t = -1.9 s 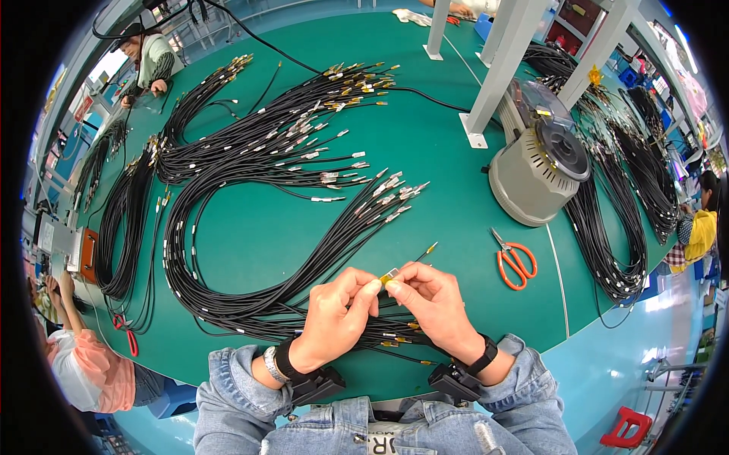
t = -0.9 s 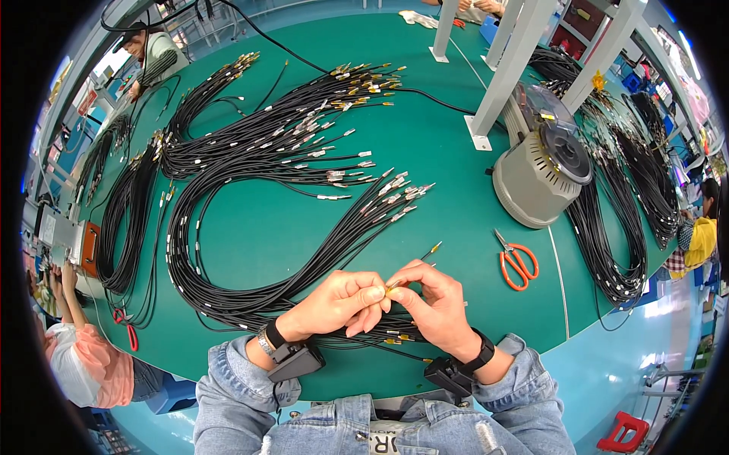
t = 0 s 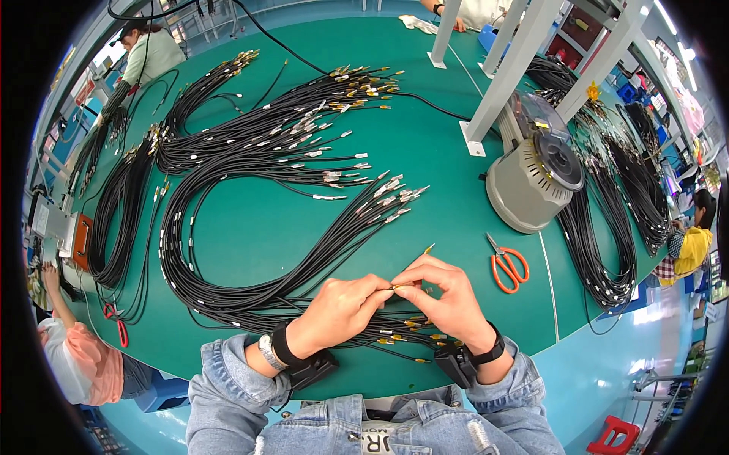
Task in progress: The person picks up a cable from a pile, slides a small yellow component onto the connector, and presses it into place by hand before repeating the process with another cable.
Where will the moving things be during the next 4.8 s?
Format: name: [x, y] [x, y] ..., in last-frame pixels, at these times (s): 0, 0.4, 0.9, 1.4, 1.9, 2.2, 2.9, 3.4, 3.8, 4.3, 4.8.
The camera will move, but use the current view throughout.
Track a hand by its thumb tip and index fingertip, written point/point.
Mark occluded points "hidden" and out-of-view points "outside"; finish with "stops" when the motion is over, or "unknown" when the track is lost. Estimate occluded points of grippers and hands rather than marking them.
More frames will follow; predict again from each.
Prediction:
black cable with metal connector: hidden hidden hidden hidden [415, 245] [437, 266] [393, 278] [396, 272] [403, 278] stops
small yellow tape piece: [393, 288] [402, 291] [413, 295] [413, 295] [413, 295] hidden hidden hidden hidden hidden hidden
small yellow tape piece: hidden hidden hidden hidden [507, 231] [480, 269] [408, 284] [412, 290] [407, 287] stops
left hand: [386, 293]/[384, 290] [392, 303]/[391, 309] [358, 236]/[358, 226] [355, 229]/[353, 225] [405, 256]/[402, 243] [430, 275]/[430, 264] [397, 279]/[400, 275] [394, 281]/[392, 273] [390, 286]/[396, 277] stops
right hand: [400, 292]/[398, 284] [405, 298]/[404, 290] [560, 199]/[551, 200] [556, 176]/[548, 178] [514, 238]/[505, 240] [478, 277]/[473, 277] [411, 290]/[409, 289] stops

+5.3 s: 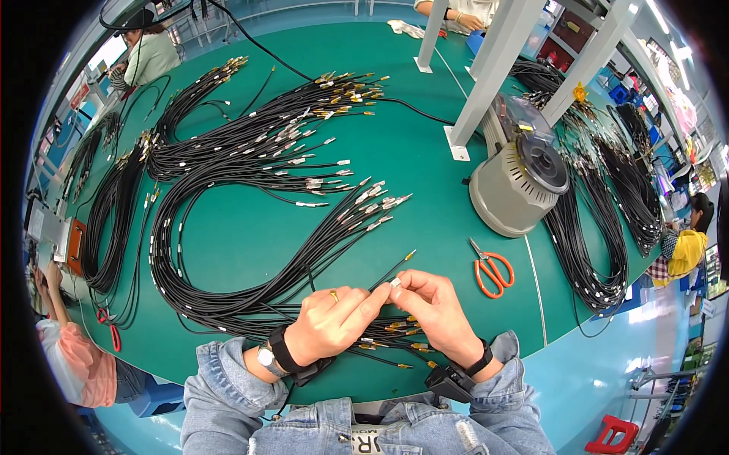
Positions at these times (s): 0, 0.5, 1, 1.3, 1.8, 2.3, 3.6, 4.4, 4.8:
left hand: [366, 298]/[380, 288] [355, 287]/[371, 275] [358, 292]/[376, 280] [359, 292]/[376, 282] [359, 293]/[375, 282] [365, 293]/[372, 288] [363, 296]/[378, 287] [364, 290]/[374, 279] [374, 292]/[373, 292]

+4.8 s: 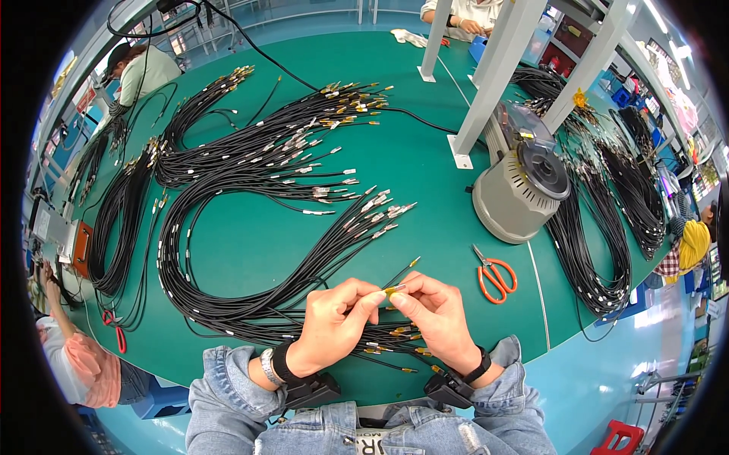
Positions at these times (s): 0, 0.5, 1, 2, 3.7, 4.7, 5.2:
black cable with metal connector: [383, 295] [384, 297] [385, 304] [379, 318] hidden hidden hidden
black cable with metal connector: hidden hidden hidden hidden hidden [385, 271] [369, 274]
small yellow tape piece: [390, 291] [391, 294] [392, 302] [389, 311] hidden hidden hidden
small yellow tape piece: hidden hidden hidden hidden hidden [449, 201] [392, 279]
left hand: [379, 297]/[377, 297] [378, 296]/[384, 311] [383, 300]/[386, 325] [382, 302]/[373, 339] [330, 262]/[331, 248] [384, 279]/[381, 265] [370, 280]/[374, 275]
right hand: [395, 299]/[391, 297] [396, 301]/[396, 298] [395, 300]/[397, 294] [393, 311]/[390, 305] [561, 159]/[570, 152] [424, 260]/[445, 206] [403, 283]/[395, 276]

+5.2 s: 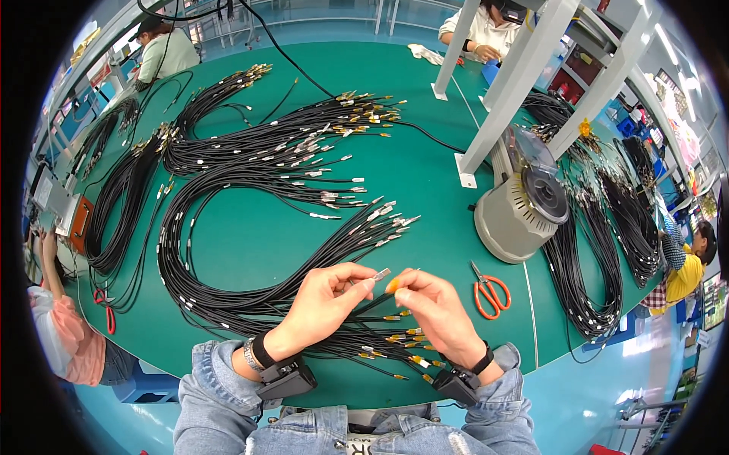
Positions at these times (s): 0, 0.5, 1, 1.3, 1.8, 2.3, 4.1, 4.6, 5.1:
black cable with metal connector: [371, 280] [375, 292] [375, 295] [375, 295] [377, 299] [369, 280] [373, 283] [377, 289] [381, 285]
small yellow tape piece: [393, 286] [386, 298] [385, 302] [385, 302] [379, 295] [374, 288] [379, 289] [382, 287] [386, 287]
left hand: [372, 285]/[376, 281] [375, 296]/[378, 290] [374, 300]/[378, 294] [374, 300]/[379, 296] [376, 302]/[376, 299] [366, 283]/[368, 285] unknown
right hand: [404, 291]/[396, 283] [389, 299]/[386, 304] [389, 300]/[393, 310] [388, 301]/[394, 310] [388, 303]/[388, 309] [394, 299]/[383, 293] [388, 299]/[382, 294] [388, 297]/[388, 298] [389, 298]/[389, 296]

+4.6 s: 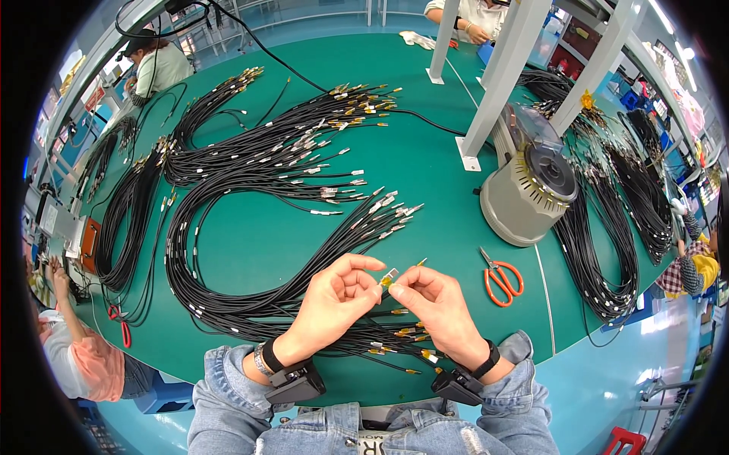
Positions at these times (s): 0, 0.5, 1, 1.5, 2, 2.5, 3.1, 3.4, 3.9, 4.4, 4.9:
black cable with metal connector: [382, 283] [386, 280] [388, 281] [390, 284] [387, 285] [390, 283] [384, 285] [382, 287] [381, 288] [386, 294] [385, 299]
left hand: [380, 287]/[384, 277] [369, 291]/[383, 275] [371, 292]/[383, 280] [380, 290]/[384, 276] [382, 291]/[385, 275] [378, 293]/[384, 281] [375, 291]/[379, 277] [379, 292]/[383, 283] [375, 290]/[374, 296] [381, 294]/[384, 302] [384, 291]/[384, 316]

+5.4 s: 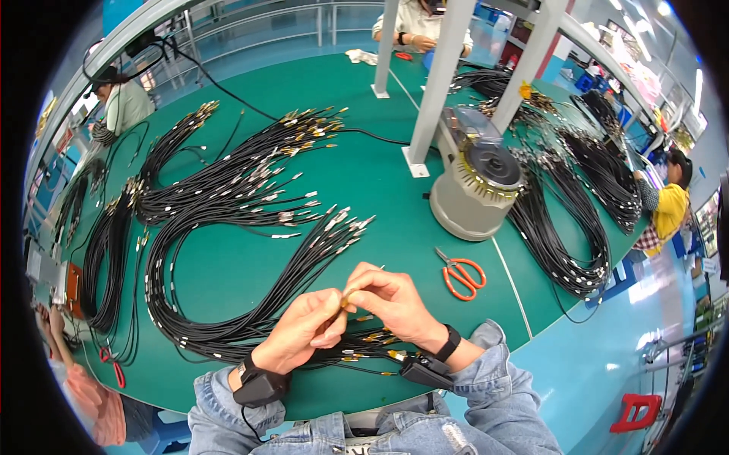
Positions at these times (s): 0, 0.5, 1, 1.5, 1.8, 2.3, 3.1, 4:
black cable with metal connector: [339, 307] [356, 314] hidden hidden hidden hidden hidden hidden
black cable with metal connector: hidden hidden hidden hidden hidden [360, 266] [349, 289] [356, 291]
small yellow tape piece: hidden hidden hidden hidden [516, 164] [415, 255] [360, 289] [360, 290]
left hand: [341, 295]/[346, 317] [358, 312]/[359, 314] [322, 281]/[314, 271] [316, 279]/[310, 265] [309, 278]/[303, 268] [358, 274]/[354, 255] [350, 295]/[356, 288] [353, 300]/[358, 293]
right hand: [355, 296]/[346, 295] [417, 245]/[408, 238] [529, 159]/[530, 166] [531, 150]/[532, 156] [523, 161]/[515, 166] [423, 263]/[417, 255] [364, 295]/[362, 288] [363, 294]/[366, 292]

